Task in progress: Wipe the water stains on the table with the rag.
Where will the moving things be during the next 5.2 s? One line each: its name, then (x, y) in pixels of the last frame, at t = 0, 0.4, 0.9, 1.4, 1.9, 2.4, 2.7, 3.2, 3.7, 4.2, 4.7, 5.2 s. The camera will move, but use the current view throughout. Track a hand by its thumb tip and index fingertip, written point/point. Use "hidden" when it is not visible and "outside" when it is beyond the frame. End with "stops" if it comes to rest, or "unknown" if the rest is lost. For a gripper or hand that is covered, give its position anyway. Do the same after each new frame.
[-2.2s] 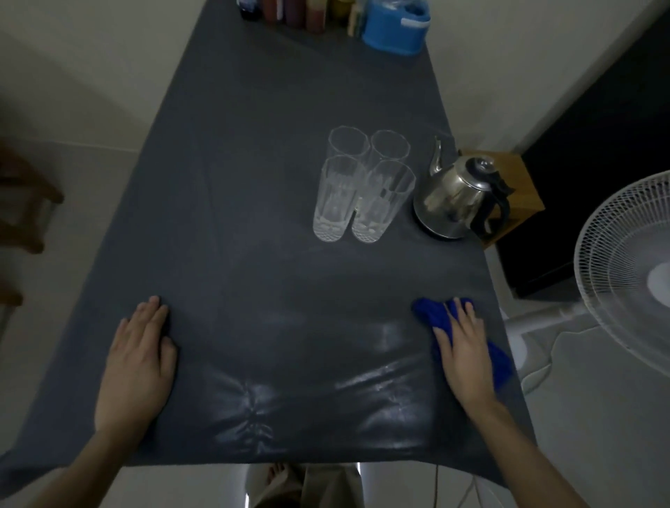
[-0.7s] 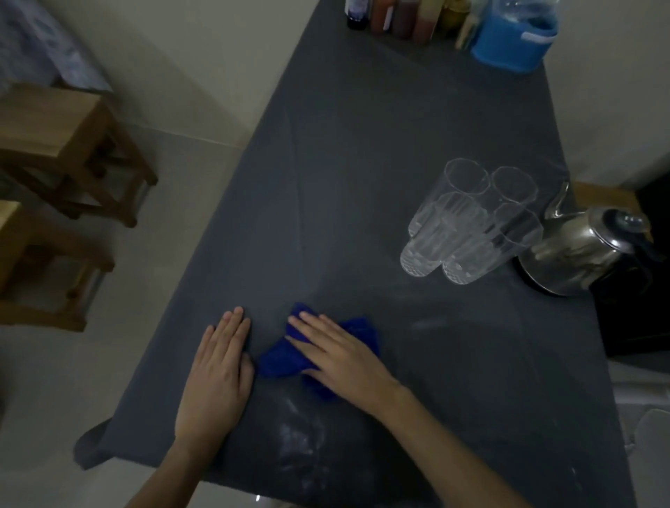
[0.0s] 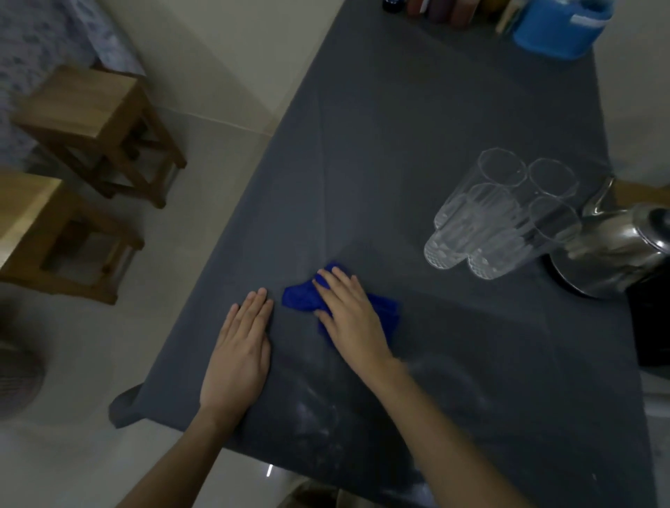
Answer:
blue rag: (345, 308) (335, 379) (371, 459) (518, 492) (583, 462) (363, 408) (559, 410) (424, 356) (551, 370) (451, 342) (355, 260) (337, 309)
right hand: (320, 311)/(318, 280) (301, 402)/(295, 369) (344, 491)/(327, 467) (495, 489)/(480, 456) (566, 438)/(563, 410) (342, 426)/(337, 390) (548, 411)/(543, 386) (404, 349)/(403, 330) (545, 368)/(545, 349) (429, 352)/(425, 316) (339, 263)/(344, 242) (318, 316)/(316, 292)

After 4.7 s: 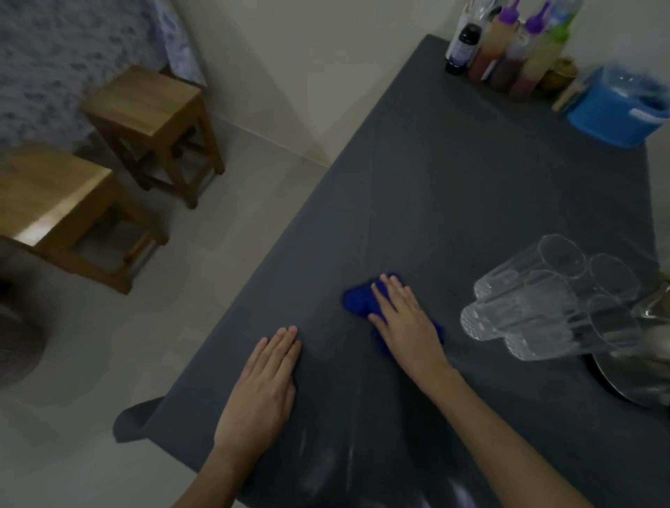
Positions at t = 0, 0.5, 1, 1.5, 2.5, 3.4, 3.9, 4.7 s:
blue rag: (389, 312) (365, 362) (368, 486) (513, 479) (381, 337) (508, 506) (420, 504) (448, 454)
left hand: (289, 377)/(296, 342) (283, 372)/(296, 338) (286, 373)/(297, 339) (286, 377)/(296, 341) (285, 373)/(296, 340) (294, 381)/(293, 341) (291, 400)/(291, 361) (318, 393)/(316, 355)
right hand: (374, 314)/(380, 291) (346, 366)/(346, 339) outside/(330, 469) (491, 459)/(504, 437) (362, 334)/(365, 313) (480, 488)/(474, 467) outside/(388, 475) (416, 447)/(417, 423)

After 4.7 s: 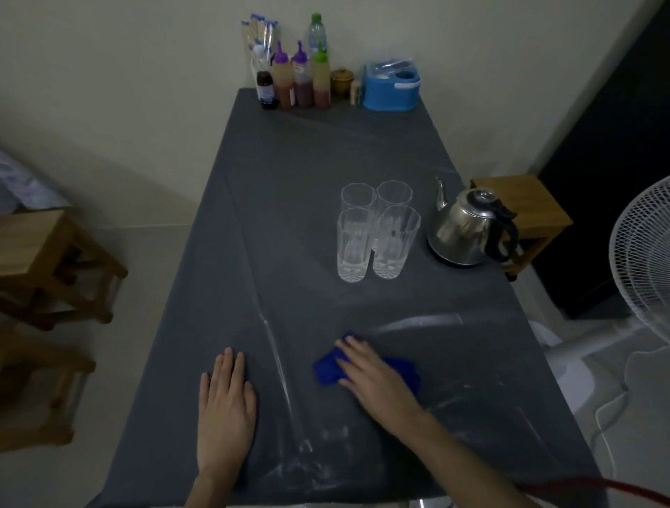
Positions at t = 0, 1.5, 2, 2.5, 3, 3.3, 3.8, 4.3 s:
blue rag: (366, 371) (489, 367) (325, 395) (446, 334) (297, 330) (306, 291) (268, 340) (340, 421)
left hand: (246, 385)/(237, 359) (247, 383)/(238, 359) (240, 388)/(236, 360) (241, 388)/(239, 360) (239, 390)/(233, 362) (235, 383)/(208, 365) (193, 401)/(190, 371) (223, 404)/(216, 377)
right hand: (339, 379)/(339, 364) (483, 365)/(481, 351) (308, 409)/(299, 386) (430, 333)/(432, 318) (286, 333)/(279, 318) (301, 294)/(296, 277) (248, 352)/(243, 339) (323, 442)/(303, 429)

